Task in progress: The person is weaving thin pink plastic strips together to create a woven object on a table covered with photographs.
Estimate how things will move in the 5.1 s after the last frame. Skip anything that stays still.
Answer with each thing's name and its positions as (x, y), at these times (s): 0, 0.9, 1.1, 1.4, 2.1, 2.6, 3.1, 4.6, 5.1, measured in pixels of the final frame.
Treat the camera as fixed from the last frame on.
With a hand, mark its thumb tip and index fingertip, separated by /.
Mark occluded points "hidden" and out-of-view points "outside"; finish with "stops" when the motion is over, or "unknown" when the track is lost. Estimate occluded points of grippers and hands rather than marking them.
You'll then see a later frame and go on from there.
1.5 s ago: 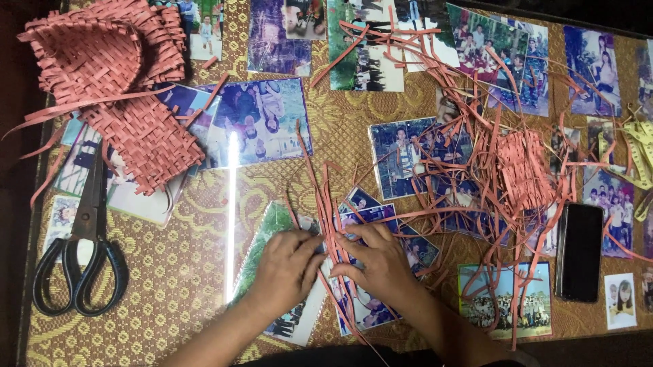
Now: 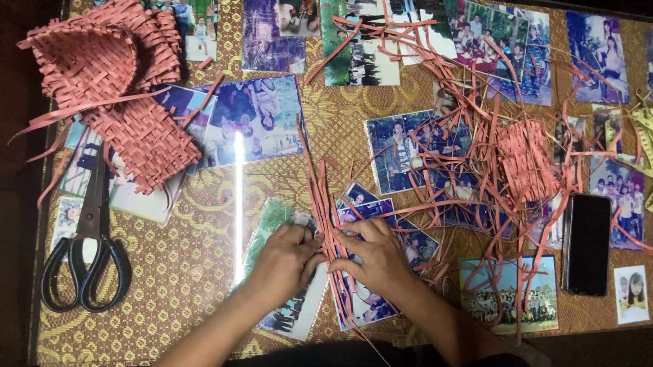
left hand: (327, 260)/(325, 241) (328, 245)/(324, 241) (330, 242)/(326, 242) (336, 240)/(330, 231) (334, 245)/(336, 244) (320, 254)/(335, 234) (318, 261)/(339, 241) (328, 269)/(345, 256) (332, 269)/(340, 258)
right hand: (329, 271)/(332, 232) (330, 259)/(336, 235) (329, 256)/(338, 234) (331, 254)/(339, 235) (348, 250)/(347, 234) (351, 252)/(339, 233) (349, 251)/(336, 235) (346, 253)/(338, 228) (346, 258)/(340, 234)

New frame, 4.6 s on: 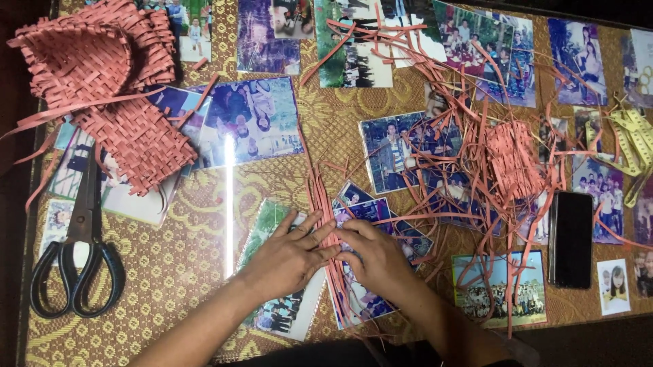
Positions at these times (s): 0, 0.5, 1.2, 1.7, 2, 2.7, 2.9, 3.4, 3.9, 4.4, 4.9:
single long pink weaving strip: (396, 218) (398, 218) (399, 222) (400, 225) (399, 225) (404, 224) (413, 218) (388, 218) stops
right hand: (343, 252)/(335, 228) (343, 257)/(338, 234) (357, 243)/(343, 236) (346, 240)/(336, 235) (401, 266)/(402, 246) (350, 241)/(333, 227) (360, 226)/(346, 216) (377, 248)/(372, 246) (345, 235)/(337, 226) (333, 241)/(324, 236) (332, 239)/(319, 238)

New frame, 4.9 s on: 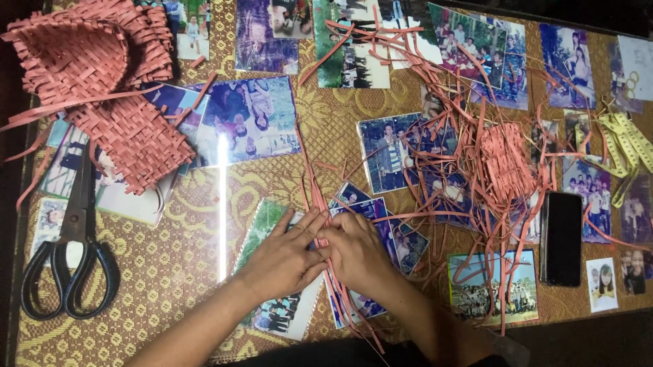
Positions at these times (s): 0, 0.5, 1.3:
left hand: (328, 268)/(332, 256) (328, 269)/(340, 248) (333, 269)/(344, 246)
right hand: (333, 241)/(320, 239) (409, 207)/(402, 197) (419, 178)/(417, 178)

